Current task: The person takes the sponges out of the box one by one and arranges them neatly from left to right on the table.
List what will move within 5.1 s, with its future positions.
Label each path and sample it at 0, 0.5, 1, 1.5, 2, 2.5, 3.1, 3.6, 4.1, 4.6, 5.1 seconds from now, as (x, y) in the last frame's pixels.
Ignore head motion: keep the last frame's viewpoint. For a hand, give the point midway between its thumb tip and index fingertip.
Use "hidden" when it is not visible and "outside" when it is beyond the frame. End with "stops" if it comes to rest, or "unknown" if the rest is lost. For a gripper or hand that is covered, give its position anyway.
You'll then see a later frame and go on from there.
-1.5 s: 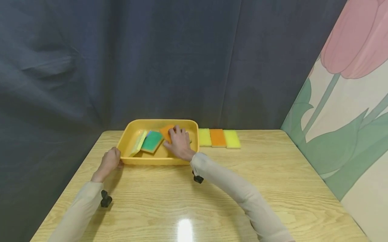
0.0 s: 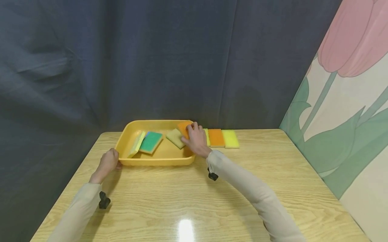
orange sponge: (186, 129) (194, 127) (201, 126) (207, 126) (215, 128) (226, 129) (234, 130) (240, 132) (244, 133) (245, 135) (244, 137)
right hand: (189, 134) (196, 132) (204, 130) (210, 130) (218, 132) (230, 134) (237, 134) (244, 136) (247, 137) stops

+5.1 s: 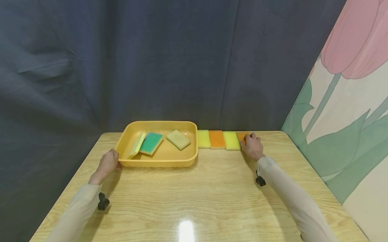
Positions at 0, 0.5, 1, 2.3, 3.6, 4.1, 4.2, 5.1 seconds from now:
right hand: (248, 141) (248, 141) (248, 141) (245, 136) (228, 133) (217, 132) (215, 132) (196, 132)

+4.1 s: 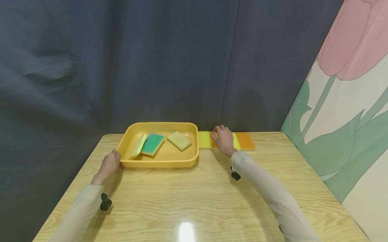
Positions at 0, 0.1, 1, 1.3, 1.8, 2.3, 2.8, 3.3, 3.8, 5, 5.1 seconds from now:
right hand: (218, 133) (215, 133) (197, 132) (192, 134) (188, 138) (184, 144) (184, 147) (187, 151) (184, 145) stops

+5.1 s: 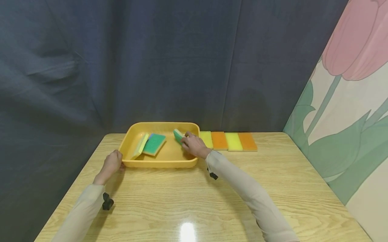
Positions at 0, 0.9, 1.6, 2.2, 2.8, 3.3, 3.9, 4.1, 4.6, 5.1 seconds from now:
green and pale yellow sponge: (181, 138) (181, 137) (182, 136) (186, 133) (193, 132) (199, 129) (208, 128) (210, 129) (213, 134) (213, 141)
right hand: (186, 143) (187, 140) (188, 138) (192, 136) (199, 134) (205, 133) (214, 131) (217, 132) (220, 136) (220, 144)

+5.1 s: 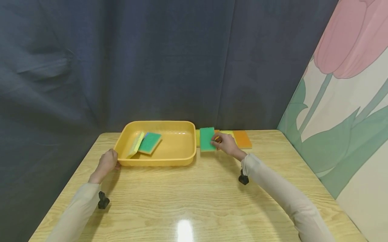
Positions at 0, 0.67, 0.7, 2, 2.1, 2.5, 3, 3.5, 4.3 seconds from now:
green and pale yellow sponge: (208, 139) (206, 150) (206, 150) (204, 158) stops
right hand: (215, 142) (214, 152) (214, 152) (212, 159) (212, 159) (212, 159) (212, 159) (213, 154) (212, 141)

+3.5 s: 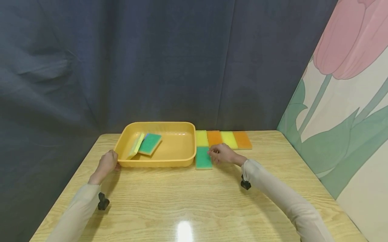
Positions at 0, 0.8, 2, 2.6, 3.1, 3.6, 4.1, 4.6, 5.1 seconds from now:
right hand: (213, 155) (212, 142) (195, 142) (186, 144) (181, 147) (179, 148) (173, 148) (169, 148) (163, 147)

